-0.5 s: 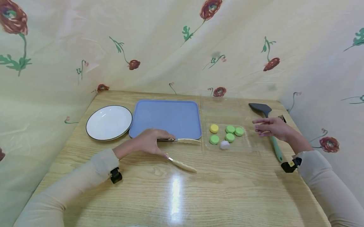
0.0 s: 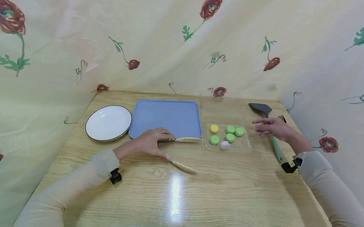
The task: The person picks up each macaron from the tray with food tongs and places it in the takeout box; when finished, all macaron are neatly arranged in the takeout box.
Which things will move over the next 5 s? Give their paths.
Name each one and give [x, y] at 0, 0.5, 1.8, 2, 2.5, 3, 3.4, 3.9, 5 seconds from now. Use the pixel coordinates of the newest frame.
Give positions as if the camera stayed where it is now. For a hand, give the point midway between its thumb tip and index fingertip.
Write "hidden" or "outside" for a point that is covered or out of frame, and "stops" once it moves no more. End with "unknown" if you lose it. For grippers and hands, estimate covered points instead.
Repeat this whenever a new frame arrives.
clear plastic hinged takeout box with macarons: [227, 127] [227, 127] [227, 127] [227, 127] [227, 127] [228, 126] [229, 123] [228, 119] [229, 126]
left hand: [178, 150] [178, 151] [201, 99] [203, 99] [204, 100] [207, 100] [208, 95] [210, 91] [209, 110]

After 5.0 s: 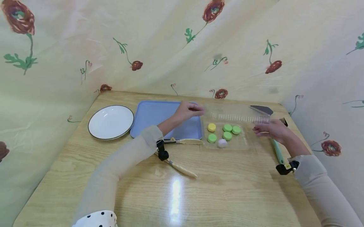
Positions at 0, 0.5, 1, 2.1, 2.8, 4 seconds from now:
left hand: [210, 111] [207, 119] [208, 132] [209, 127] [210, 130] [210, 131]
right hand: [260, 125] [262, 123] [265, 131] [265, 131] [264, 134] [264, 135]

